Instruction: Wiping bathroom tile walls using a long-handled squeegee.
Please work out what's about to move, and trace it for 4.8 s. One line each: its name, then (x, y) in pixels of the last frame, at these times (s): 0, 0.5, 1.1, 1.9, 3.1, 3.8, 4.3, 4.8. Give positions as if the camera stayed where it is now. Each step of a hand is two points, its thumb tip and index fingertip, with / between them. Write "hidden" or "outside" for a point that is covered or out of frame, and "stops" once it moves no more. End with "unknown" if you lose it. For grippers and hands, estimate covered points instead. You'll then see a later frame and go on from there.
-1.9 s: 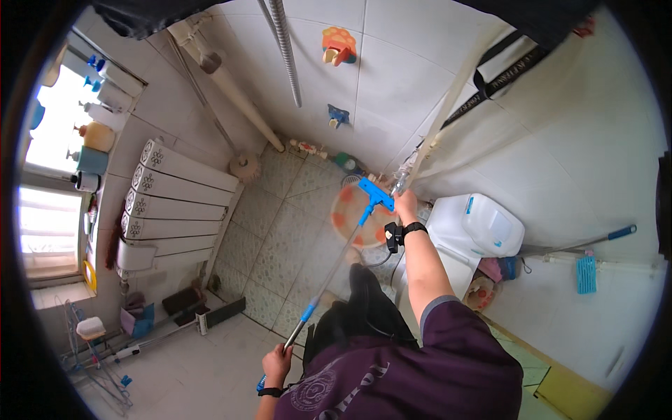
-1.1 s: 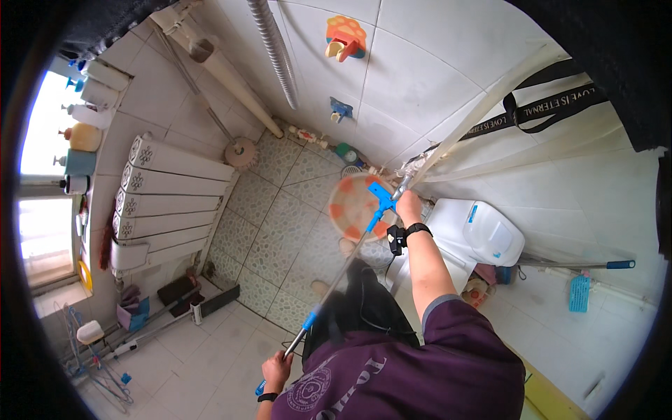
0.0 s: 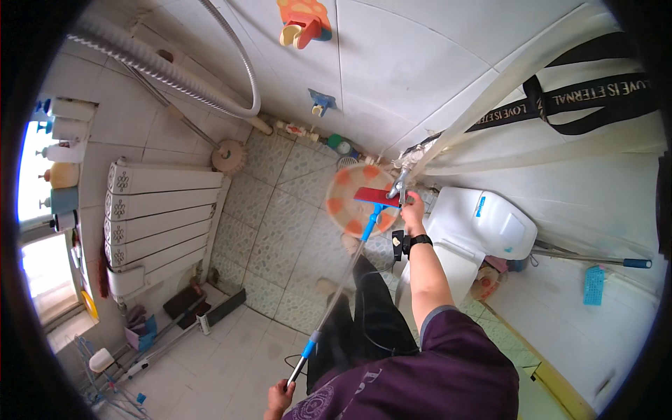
long-handled blue squeegee with red pad: (342, 281) (341, 279) (344, 278) (344, 276) (335, 276) (341, 267) (342, 271) (339, 279)
left hand: (294, 385)/(289, 386) (291, 380)/(287, 382) (292, 374)/(286, 378) (294, 376)/(288, 379) (287, 378)/(282, 380) (290, 366)/(284, 369) (290, 372)/(284, 377) (286, 376)/(280, 379)
right hand: (404, 202)/(408, 192) (408, 192)/(400, 203) (399, 196)/(399, 195) (400, 193)/(402, 192) (411, 187)/(398, 197) (403, 191)/(401, 192) (410, 192)/(403, 199) (403, 212)/(404, 208)

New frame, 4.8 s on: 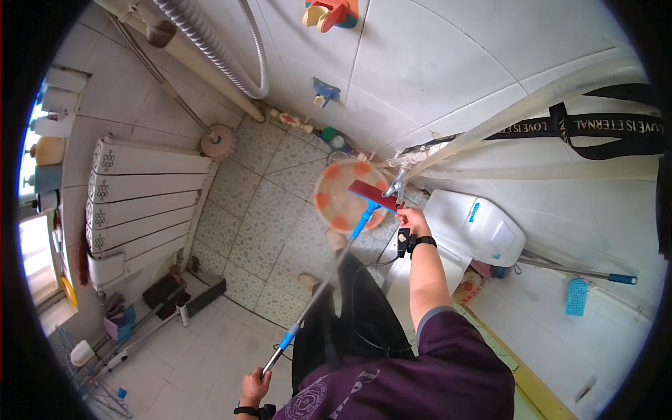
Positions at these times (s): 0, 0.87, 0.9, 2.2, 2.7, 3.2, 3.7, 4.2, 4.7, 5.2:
long-handled blue squeegee with red pad: (328, 276) (337, 280) (336, 280) (319, 269) (336, 274) (332, 276) (338, 280) (328, 277) (316, 288) (305, 339)
left hand: (270, 374)/(263, 376) (272, 368)/(265, 370) (272, 370)/(266, 372) (272, 373)/(266, 376) (277, 368)/(270, 371) (278, 373)/(271, 376) (283, 373)/(277, 377) (284, 374)/(278, 379) (300, 373)/(296, 376) (335, 394)/(335, 394)
right hand: (396, 211)/(397, 208) (412, 219)/(416, 211) (408, 217)/(412, 209) (379, 199)/(381, 197) (405, 211)/(408, 207) (398, 207)/(402, 203) (405, 212)/(410, 207) (397, 204)/(397, 203) (377, 197)/(375, 197) (292, 287)/(298, 288)

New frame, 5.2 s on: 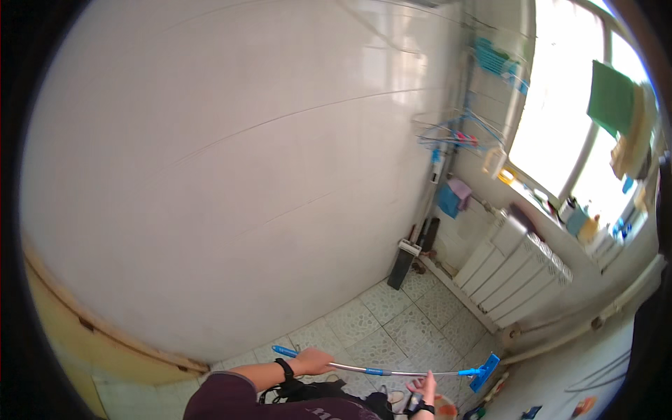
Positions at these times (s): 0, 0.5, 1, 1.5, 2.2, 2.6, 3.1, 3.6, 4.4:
long-handled blue squeegee with red pad: (399, 373) (331, 344) (236, 334) (142, 303) (142, 304) (170, 338) (107, 312) (169, 376) (175, 357)
left hand: (336, 371)/(329, 366) (268, 392)/(264, 390) outside (197, 411)/(200, 419) outside outside outside outside outside
right hand: (432, 375)/(425, 378) (352, 319)/(351, 326) (219, 355)/(224, 364) (111, 301)/(117, 313) (112, 321)/(118, 328) (142, 355)/(150, 359) (90, 328)/(97, 329) (155, 383)/(165, 384) (149, 367)/(159, 372)

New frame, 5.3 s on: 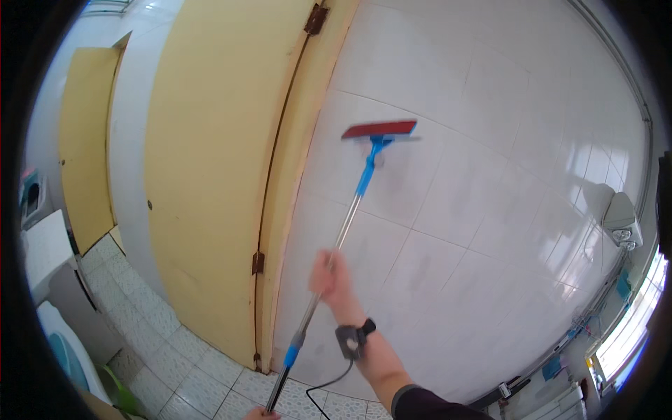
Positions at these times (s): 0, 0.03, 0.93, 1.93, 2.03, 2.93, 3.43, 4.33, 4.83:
long-handled blue squeegee with red pad: (336, 249) (339, 234) (285, 337) (374, 250) (365, 264) (319, 334) (398, 270) (339, 368) (449, 251)
left hand: (276, 416)/outside (279, 408)/(274, 415) outside (313, 372)/(303, 381) (303, 382)/(295, 391) outside (329, 383)/(322, 389) outside (377, 377)/(367, 385)
right hand: (331, 255)/(326, 270) (337, 238)/(329, 251) (268, 347)/(274, 349) (375, 224)/(371, 232) (359, 251)/(358, 258) (307, 343)/(309, 348) (390, 266)/(391, 273) (331, 371)/(332, 374) (449, 249)/(446, 257)

